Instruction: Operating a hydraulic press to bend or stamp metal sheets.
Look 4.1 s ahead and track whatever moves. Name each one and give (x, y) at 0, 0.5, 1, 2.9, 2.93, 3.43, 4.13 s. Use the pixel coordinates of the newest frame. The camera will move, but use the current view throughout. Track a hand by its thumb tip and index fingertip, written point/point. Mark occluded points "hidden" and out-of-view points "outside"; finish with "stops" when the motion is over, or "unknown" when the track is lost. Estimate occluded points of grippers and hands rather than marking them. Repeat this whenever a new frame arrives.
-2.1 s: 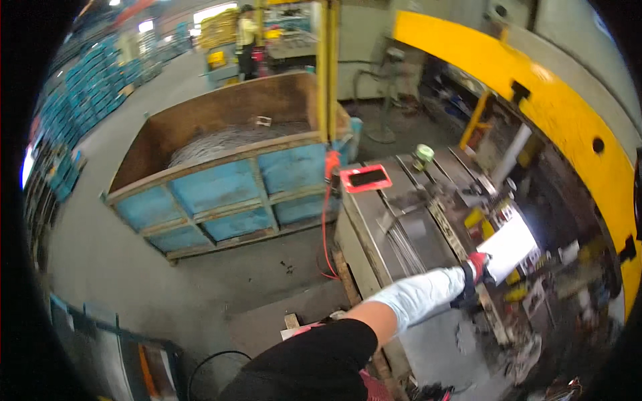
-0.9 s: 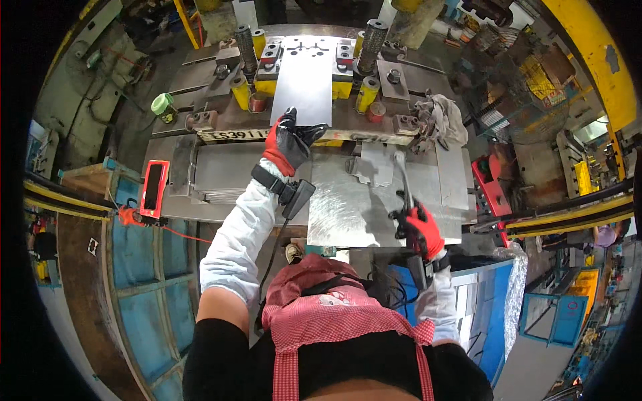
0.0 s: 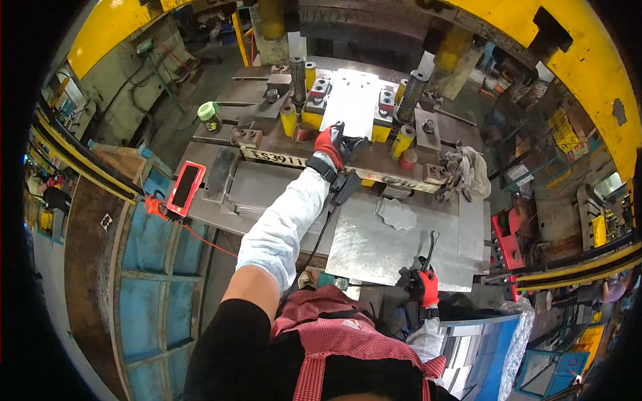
left hand: (338, 122)/(348, 121) (295, 201)/(303, 196) (337, 129)/(352, 129) (281, 248)/(280, 228) (281, 248)/(280, 228) (282, 248)/(281, 227) (280, 242)/(280, 222)
right hand: (416, 271)/(417, 271) (427, 267)/(426, 255) stops

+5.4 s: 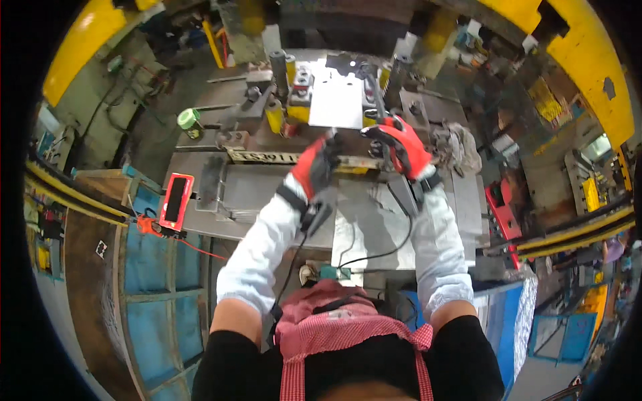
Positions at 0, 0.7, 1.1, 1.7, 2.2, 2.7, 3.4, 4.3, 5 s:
metal magnetic pick-up tool: (378, 98) (423, 208) (360, 231) (357, 107) (362, 96) (441, 229) stops
rectangular metal sheet: (337, 98) (308, 157) (332, 221) (328, 112) (330, 107) (331, 105) (335, 111) (335, 109) (332, 128)
stamped metal plate: (346, 65) (390, 197) stops
left hand: (323, 141)/(334, 134) (276, 144)/(278, 137) (310, 191)/(319, 181) (319, 153)/(343, 150) (325, 139)/(347, 139) (323, 137)/(345, 138) (317, 144)/(325, 139) (309, 136)/(326, 136) (310, 133)/(331, 135)
right hand: (377, 136)/(371, 127) (416, 242)/(415, 224) (385, 266)/(379, 229) (367, 133)/(359, 127) (366, 128)/(369, 121) (428, 244)/(430, 234) stops

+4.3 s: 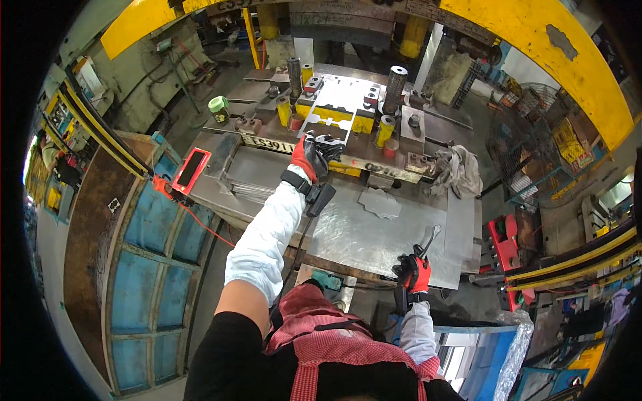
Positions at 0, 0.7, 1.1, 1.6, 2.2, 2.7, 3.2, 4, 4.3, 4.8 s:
metal magnetic pick-up tool: (429, 244) (431, 243) (429, 243) (430, 243) (360, 97) (399, 213) (388, 211) (323, 168) (314, 174) (339, 185)
rectangular metal sheet: (333, 108) (330, 124) (336, 107) (335, 109) (338, 109) (309, 140) (136, 221) hidden hidden hidden
stamped metal plate: hidden hidden hidden hidden (347, 90) (381, 197) (379, 202) stops
left hand: (311, 130)/(327, 133) (313, 128)/(332, 134) (312, 127)/(330, 132) (313, 131)/(331, 135) (323, 137)/(334, 134) (265, 160)/(281, 153) (145, 257)/(154, 253) (266, 212)/(282, 209) (264, 195)/(272, 187) (264, 180)/(276, 178)
right hand: (414, 256)/(417, 247) (415, 256)/(416, 250) (413, 255)/(417, 248) (413, 256)/(415, 248) (357, 116)/(351, 113) (393, 237)/(390, 229) (381, 235)/(381, 227) (331, 194)/(333, 185) (324, 205)/(330, 179) (343, 222)/(344, 199)

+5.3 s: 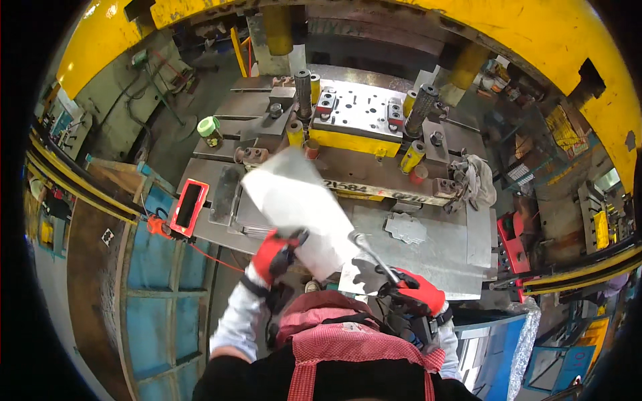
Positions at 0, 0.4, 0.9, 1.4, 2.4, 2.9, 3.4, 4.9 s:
metal magnetic pick-up tool: (377, 260) (385, 210) (391, 194) (443, 252) (443, 252) (441, 251) (441, 250) (425, 248)
rectangular metal sheet: (301, 211) (353, 140) (354, 139) (353, 136) (354, 134) (343, 154) (348, 132) (359, 129)
left hand: (298, 255)/(305, 235) (328, 144)/(337, 138) (337, 164)/(352, 160) (337, 160)/(346, 153) (332, 156)/(340, 147) (328, 154)/(337, 145) (325, 154)/(335, 147) (342, 149)/(356, 149)
right hand: (394, 294)/(386, 268) (389, 247)/(387, 227) (401, 231)/(396, 218) (428, 274)/(428, 264) (429, 271)/(432, 260) (427, 270)/(431, 258) (428, 270)/(429, 259) (423, 270)/(420, 260)

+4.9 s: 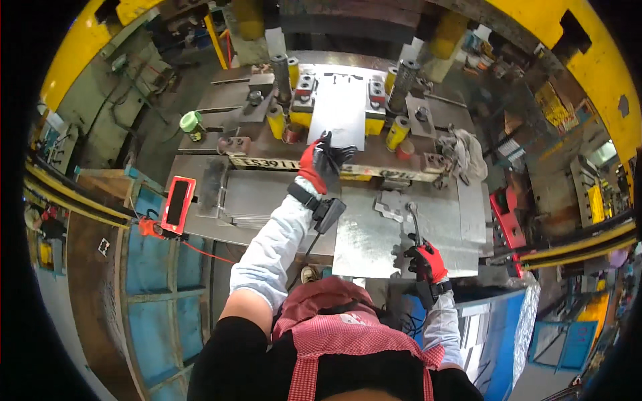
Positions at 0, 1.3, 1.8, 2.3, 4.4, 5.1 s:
metal magnetic pick-up tool: (416, 226) (443, 235) (442, 234) hidden (358, 96) (425, 217)
rectangular metal sheet: (339, 110) (333, 102) (333, 102) (333, 102) (333, 102) (285, 146)
stamped metal plate: hidden hidden hidden hidden (333, 80) (388, 205)
left hand: (323, 132)/(338, 131) (288, 254)/(280, 238) (286, 252)/(280, 236) (275, 245)/(277, 233) (318, 168)/(329, 165) (258, 165)/(261, 155)
right hand: (416, 248)/(412, 238) (434, 254)/(431, 241) (434, 253)/(431, 242) (416, 265)/(421, 255) (366, 125)/(363, 119) (420, 248)/(421, 230)

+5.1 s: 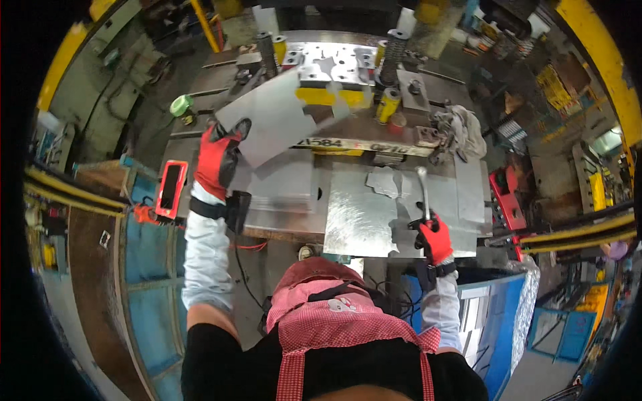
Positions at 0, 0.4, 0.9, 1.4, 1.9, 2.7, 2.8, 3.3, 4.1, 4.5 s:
metal magnetic pick-up tool: (424, 194) (344, 208) (363, 106) (353, 81) (431, 199) (434, 209) stops
rectangular metal sheet: (276, 115) (311, 199) (334, 115) (329, 83) (327, 85) stops
left hand: (247, 134)/(250, 125) (291, 169)/(297, 151) (274, 160)/(297, 160) (317, 123)/(339, 121) (315, 122)/(334, 121) (306, 118)/(324, 115) (306, 118)/(324, 115) (311, 120)/(327, 115) (307, 117)/(325, 115) (318, 121)/(330, 115)
right hand: (419, 227)/(421, 208) (379, 239)/(370, 202) (377, 140)/(371, 123) (357, 102)/(359, 102) (422, 223)/(428, 208) (425, 232)/(425, 218) stops

